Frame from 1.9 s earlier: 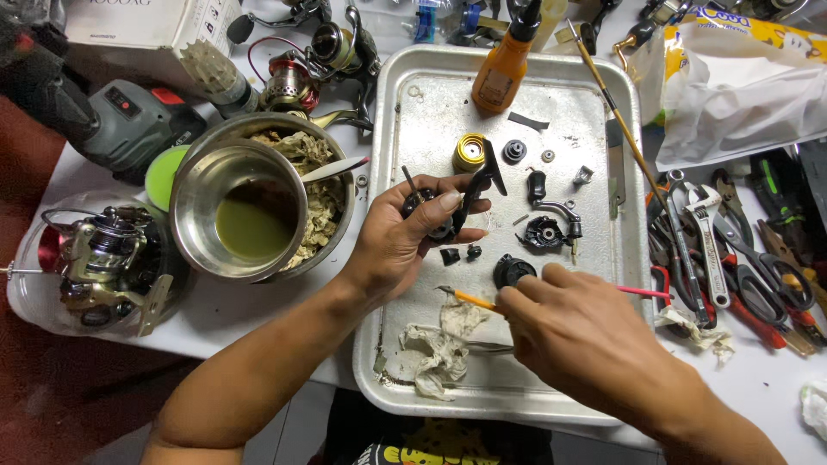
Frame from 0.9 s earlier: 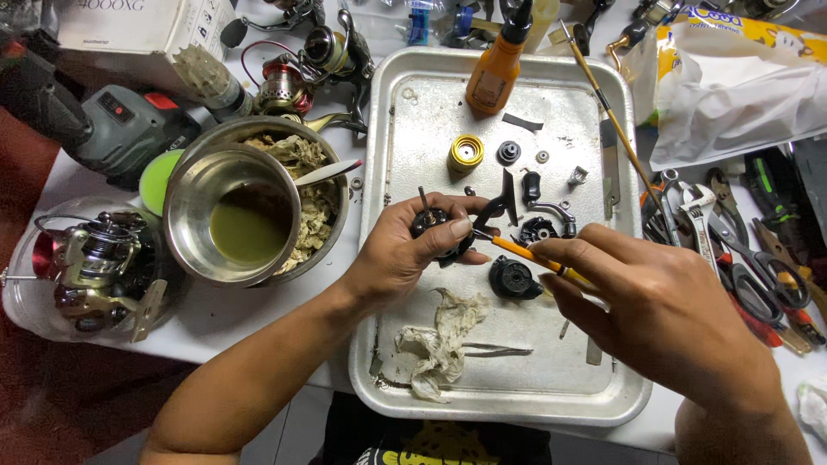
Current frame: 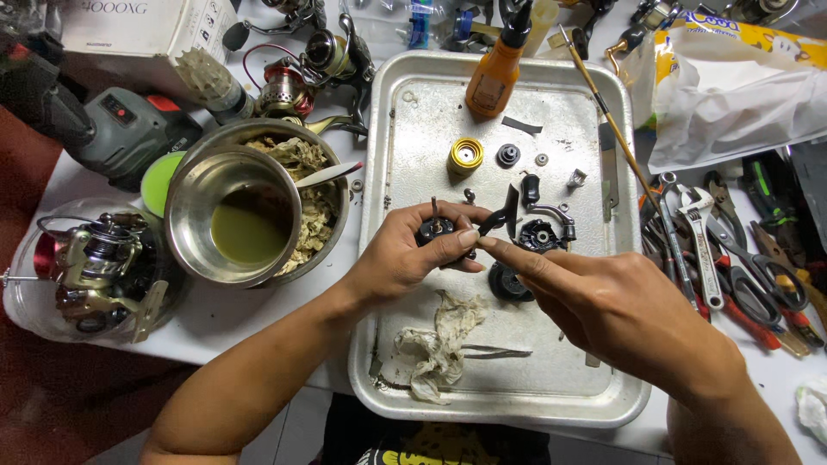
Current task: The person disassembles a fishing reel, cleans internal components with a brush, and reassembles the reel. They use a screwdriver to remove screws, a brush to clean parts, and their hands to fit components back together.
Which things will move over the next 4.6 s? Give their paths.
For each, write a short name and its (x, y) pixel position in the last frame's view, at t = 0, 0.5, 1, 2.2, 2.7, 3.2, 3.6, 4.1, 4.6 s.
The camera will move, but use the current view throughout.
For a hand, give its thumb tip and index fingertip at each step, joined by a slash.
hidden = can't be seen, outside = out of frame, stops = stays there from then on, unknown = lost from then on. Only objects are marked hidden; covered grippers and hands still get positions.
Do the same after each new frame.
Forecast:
black fishing reel body: (445, 236) (444, 233) (442, 223) (451, 233) (458, 235) (461, 237) stops
orange and yellow screwdriver: hidden hidden hidden (490, 270) (491, 270) (489, 272) (508, 284) stops
left hand: (471, 238)/(473, 239) (465, 226)/(467, 224) (444, 224)/(459, 213) (463, 259)/(477, 225) (468, 264)/(482, 228) (467, 259)/(480, 227) (467, 260)/(482, 229) stops
right hand: (537, 294)/(491, 242) (538, 294)/(488, 241) (498, 288)/(459, 249) (493, 286)/(513, 286) (495, 285)/(514, 276) (495, 282)/(513, 281) (493, 287)/(502, 275) (482, 291)/(497, 275) (484, 293)/(495, 270)

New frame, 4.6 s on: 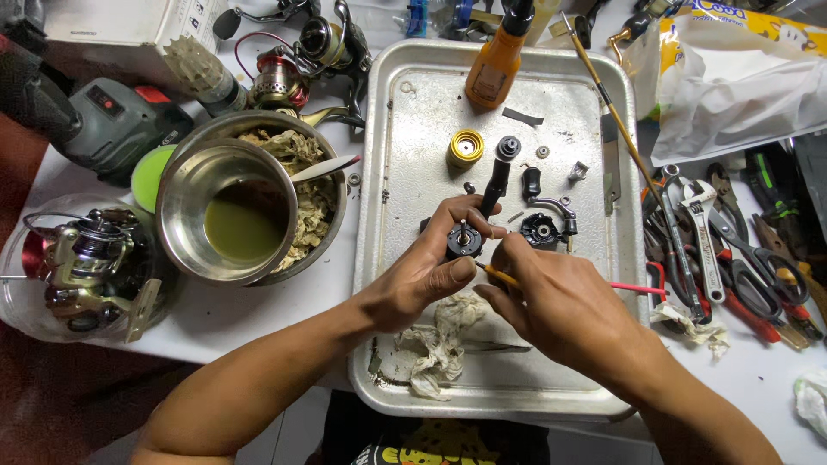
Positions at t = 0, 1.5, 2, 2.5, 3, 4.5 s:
black fishing reel body: (465, 239) (468, 240) (457, 229) (429, 208) (416, 207) (320, 154)
orange and yellow screwdriver: (508, 280) (509, 282) (492, 263) (530, 305) (521, 281) (583, 164)
left hand: (471, 263)/(488, 227) (472, 267)/(493, 232) (451, 240)/(481, 215) (394, 177)/(449, 187) (368, 176)/(438, 202) (250, 139)/(355, 145)
right hand: (485, 290)/(496, 267) (490, 298)/(492, 259) (497, 269)/(508, 286) (510, 313)/(506, 304) (515, 314)/(524, 268) (582, 194)/(600, 160)

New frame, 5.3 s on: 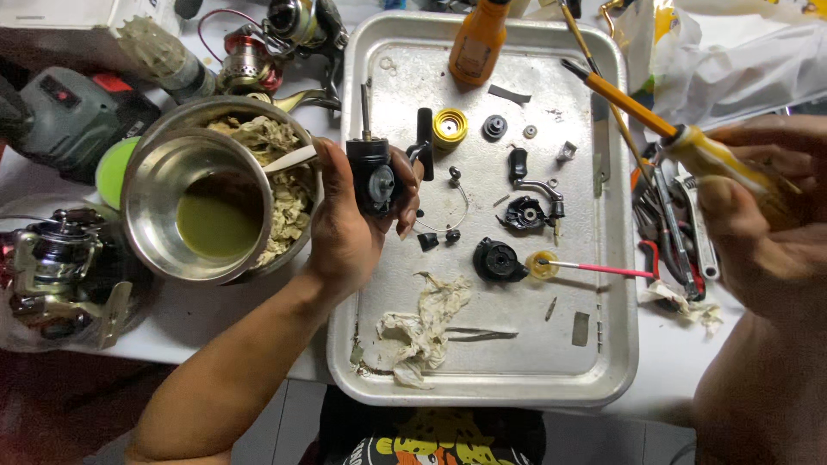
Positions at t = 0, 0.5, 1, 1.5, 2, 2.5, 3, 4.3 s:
black fishing reel body: (375, 178) (387, 179) (388, 181) (398, 195) (401, 197) (402, 198) (393, 187) (401, 188)
orange and yellow screwdriver: (685, 142) (631, 167) (573, 217) (511, 239) (510, 240) (511, 238) (509, 225) (501, 242)
left hand: (324, 148)/(408, 184) (337, 149)/(414, 182) (337, 146)/(420, 183) (350, 161)/(429, 198) (355, 164)/(430, 200) (358, 167)/(434, 202) (352, 163)/(421, 188) (369, 177)/(426, 185)
right hand: (716, 177)/(727, 135) (656, 193)/(677, 150) (597, 233)/(605, 202) (545, 260)/(541, 230) (543, 253)/(534, 233) (544, 257)/(536, 227) (597, 242)/(581, 232) (513, 256)/(513, 239)

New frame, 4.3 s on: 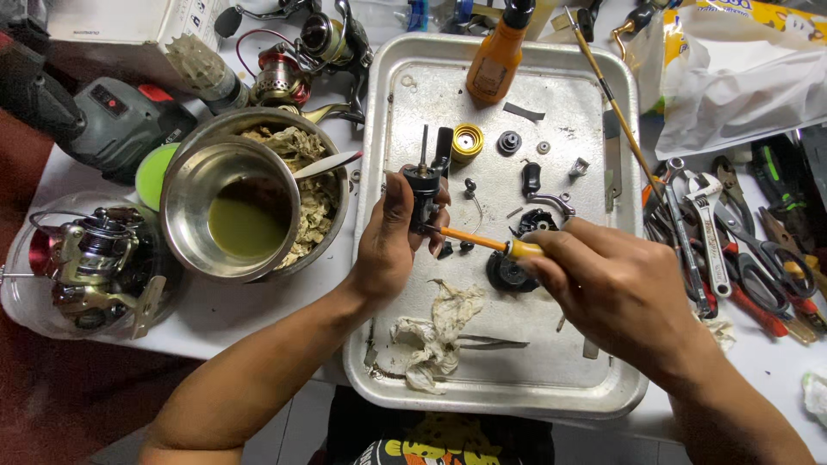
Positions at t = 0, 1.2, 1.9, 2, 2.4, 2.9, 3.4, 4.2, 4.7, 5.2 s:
black fishing reel body: (423, 196) (435, 211) (433, 210) (435, 211) (437, 212) (432, 209) (438, 209) (416, 202) (431, 219) (467, 285)
orange and yellow screwdriver: (517, 249) (519, 265) (520, 264) (516, 266) (515, 265) (497, 267) (500, 273) (467, 302) (472, 304) (490, 321)
left hand: (394, 184)/(445, 194) (410, 188)/(453, 207) (407, 188)/(454, 206) (409, 189)/(451, 209) (415, 189)/(451, 209) (400, 189)/(438, 207) (411, 195)/(441, 210) (364, 157)/(442, 205) (397, 167)/(460, 228) (473, 219)/(477, 329)
right hand: (529, 263)/(529, 247) (524, 265)/(537, 269) (505, 279)/(534, 270) (509, 276)/(531, 274) (509, 277)/(520, 258) (492, 280)/(501, 265) (490, 294)/(503, 281) (493, 316)/(491, 310) (473, 317)/(499, 303) (515, 280)/(512, 261)

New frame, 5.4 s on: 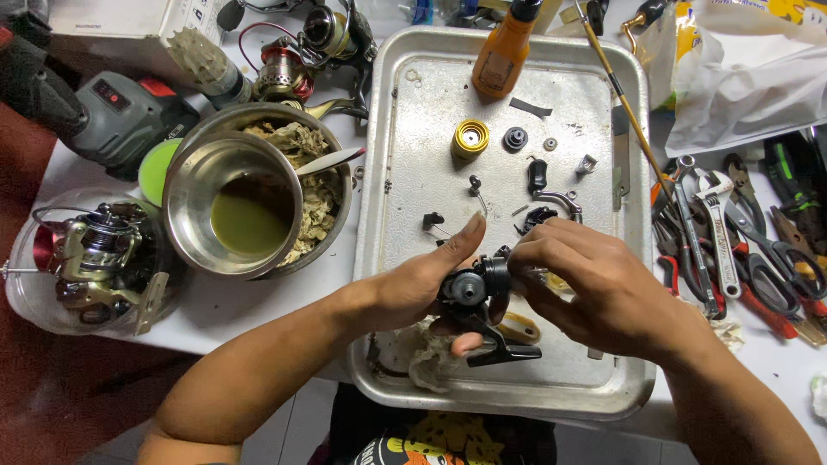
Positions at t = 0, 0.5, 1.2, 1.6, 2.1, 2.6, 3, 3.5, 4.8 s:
black fishing reel body: (470, 287) (482, 269) (479, 263) (481, 267) (480, 267) (483, 270) (478, 262) stops
left hand: (477, 218)/(481, 331) (513, 295)/(510, 252) (502, 285)/(506, 246) (505, 289)/(508, 242) (504, 291)/(505, 239) (496, 291)/(489, 238) (495, 285)/(482, 230) stops
right hand: (514, 281)/(515, 270) (529, 251)/(525, 283) (528, 255)/(513, 261) (530, 254)/(515, 268) (525, 273)/(517, 261) (535, 256)/(514, 263) (521, 267)/(512, 252) (530, 257)/(514, 255) (520, 262)/(514, 253)

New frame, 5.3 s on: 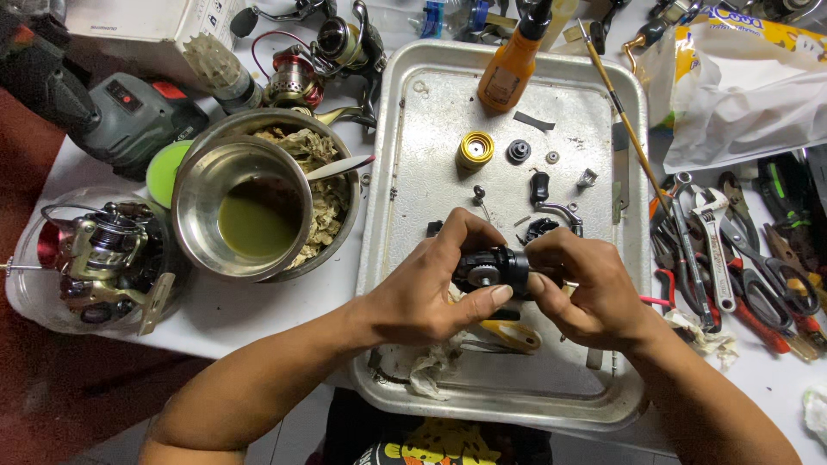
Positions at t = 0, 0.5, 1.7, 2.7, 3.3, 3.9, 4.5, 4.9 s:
black fishing reel body: (490, 273) (500, 289) (492, 263) (498, 310) (498, 326) (491, 254) stops
left hand: (499, 294)/(496, 241) (509, 309)/(513, 248) (501, 274)/(509, 198) (510, 327)/(534, 235) (520, 367)/(550, 262) (497, 262)/(511, 211) (495, 264)/(515, 225) (494, 257)/(514, 228)
right hand: (528, 276)/(520, 267) (547, 269)/(537, 250) (533, 274)/(536, 264) (522, 302)/(525, 306) (521, 324)/(530, 332) (532, 266)/(530, 255) (538, 246)/(528, 269) (535, 254)/(525, 248)

